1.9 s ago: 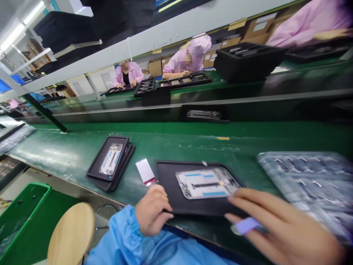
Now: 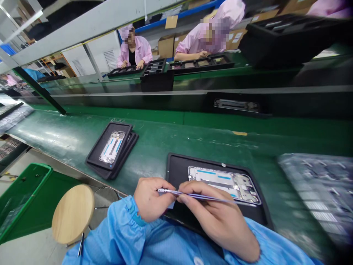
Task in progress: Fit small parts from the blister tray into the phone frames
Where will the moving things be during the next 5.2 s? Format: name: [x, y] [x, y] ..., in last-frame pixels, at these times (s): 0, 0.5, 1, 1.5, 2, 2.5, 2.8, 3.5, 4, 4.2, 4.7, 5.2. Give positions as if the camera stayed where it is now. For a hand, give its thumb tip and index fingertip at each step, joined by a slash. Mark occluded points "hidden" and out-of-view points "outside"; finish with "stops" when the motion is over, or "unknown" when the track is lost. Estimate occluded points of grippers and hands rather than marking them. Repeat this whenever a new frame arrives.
purple tweezers: [201, 197] [233, 171] [216, 169] [214, 171] [219, 171] hidden outside outside [268, 246] [280, 258] [275, 249] [241, 226]
white and red sticker sheet: [167, 196] [145, 169] [145, 166] stops
black tray with phone frame: [218, 190] [218, 190] [218, 190] [218, 190] [218, 190] [218, 190] [218, 190] [218, 190] [218, 190] [218, 190] [223, 213] [218, 210]
small black flex part: hidden hidden hidden hidden hidden hidden hidden [323, 240] [243, 214] [251, 213] [258, 210] hidden
left hand: [172, 193]/[176, 193] [150, 158]/[145, 151] [145, 155]/[141, 149] [144, 155]/[139, 148] [142, 157]/[137, 151] [184, 183]/[188, 176] [181, 182]/[188, 178] [275, 232]/[260, 217] [245, 212]/[229, 200] [254, 210]/[241, 202] [210, 222]/[223, 200] [211, 222]/[216, 199]
right hand: [183, 194]/[180, 194] [208, 172]/[209, 178] [197, 171]/[200, 180] [197, 173]/[200, 178] [198, 172]/[199, 177] unknown

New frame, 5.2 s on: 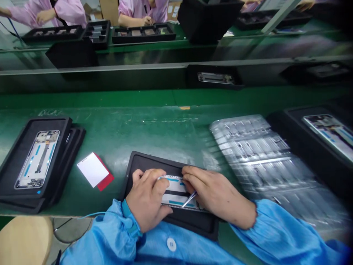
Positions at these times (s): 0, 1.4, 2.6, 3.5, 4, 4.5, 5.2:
purple tweezers: [190, 199] [219, 185] [213, 187] [232, 223] [176, 139] [147, 96] [177, 208]
black tray with phone frame: [172, 194] [175, 196] [176, 196] [175, 198] [166, 131] [159, 81] hidden
black tray with phone frame: [33, 158] [33, 158] [33, 158] [33, 158] [25, 165] [35, 160] [172, 183]
left hand: [168, 205]/[169, 184] [167, 207]/[165, 186] [167, 207]/[166, 187] [171, 209]/[166, 188] [36, 209]/[18, 214] [45, 190]/[41, 185] [133, 210]/[138, 214]
right hand: [188, 181]/[182, 178] [200, 181]/[197, 179] [194, 182]/[191, 183] [209, 205]/[198, 199] unknown

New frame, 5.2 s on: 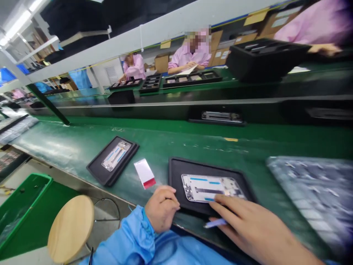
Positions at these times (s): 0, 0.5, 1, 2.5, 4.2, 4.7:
purple tweezers: [217, 222] [218, 231] hidden [226, 202] outside outside
white and red sticker sheet: [145, 174] [144, 173] [160, 193] [176, 207] hidden [150, 173]
black tray with phone frame: [211, 188] [214, 194] [217, 197] stops
left hand: [174, 205]/[179, 207] [143, 167]/[135, 158] [164, 187]/[161, 179] [182, 199]/[180, 195] unknown
right hand: [218, 214]/[209, 205] [219, 219]/[214, 214] unknown

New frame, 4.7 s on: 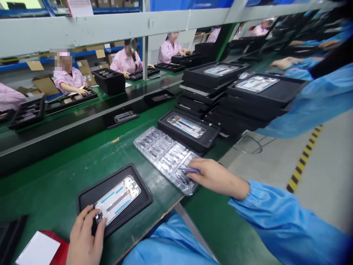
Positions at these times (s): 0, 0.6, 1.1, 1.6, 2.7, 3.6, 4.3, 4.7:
purple tweezers: [191, 171] [184, 166] [188, 148] [183, 146] [136, 207] [135, 206] [136, 210] [131, 210]
black tray with phone frame: [115, 201] [115, 201] [115, 201] [115, 201] [123, 204] [127, 213] stops
small black flex part: hidden hidden [180, 155] [171, 154] [130, 197] hidden hidden hidden
right hand: [188, 171]/[190, 174] [181, 168]/[186, 174] [180, 155]/[182, 154] [172, 156]/[171, 154] [137, 198]/[131, 199] [138, 197]/[132, 199] [137, 201]/[131, 200] [136, 204]/[129, 201]

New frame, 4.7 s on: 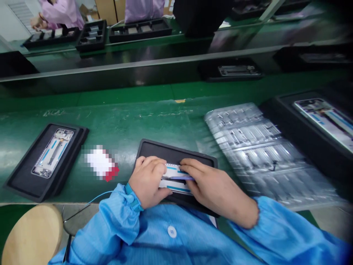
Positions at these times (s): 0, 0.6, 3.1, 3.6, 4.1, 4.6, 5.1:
purple tweezers: [182, 177] [220, 170] hidden [172, 183] [217, 186] [167, 188] [166, 187]
white and red sticker sheet: [103, 163] [103, 163] [103, 163] [101, 166] [122, 189] [134, 201] [135, 201]
black tray with phone frame: [47, 158] [47, 158] [68, 149] [177, 161] [176, 157] stops
left hand: [170, 190]/[167, 173] [168, 189]/[165, 175] [62, 202]/[55, 199] [107, 160]/[93, 151] [125, 175]/[120, 170] [140, 185]/[142, 182] [140, 184]/[142, 181]
right hand: [192, 176]/[181, 168] [199, 166]/[194, 166] unknown

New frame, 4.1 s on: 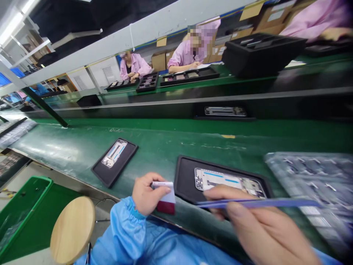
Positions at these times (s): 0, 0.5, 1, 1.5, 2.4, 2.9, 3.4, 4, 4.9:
purple tweezers: [259, 203] [211, 204] [210, 203] [244, 181] [223, 171] [224, 175] outside outside outside
white and red sticker sheet: [165, 197] [177, 209] [178, 209] [163, 192] [151, 177] [150, 172] [153, 171] stops
left hand: [168, 187]/[163, 182] [182, 199]/[184, 198] [182, 199]/[184, 198] [164, 179]/[163, 174] [152, 164]/[147, 157] [150, 161]/[144, 154] [177, 177]/[174, 166] [186, 189]/[193, 186] [239, 220]/[235, 211]
right hand: [215, 197]/[199, 198] [186, 199]/[184, 200] [185, 199]/[184, 199] [210, 179]/[209, 184] [204, 173]/[206, 177] [203, 175]/[204, 178] outside outside [322, 224]/[330, 244]

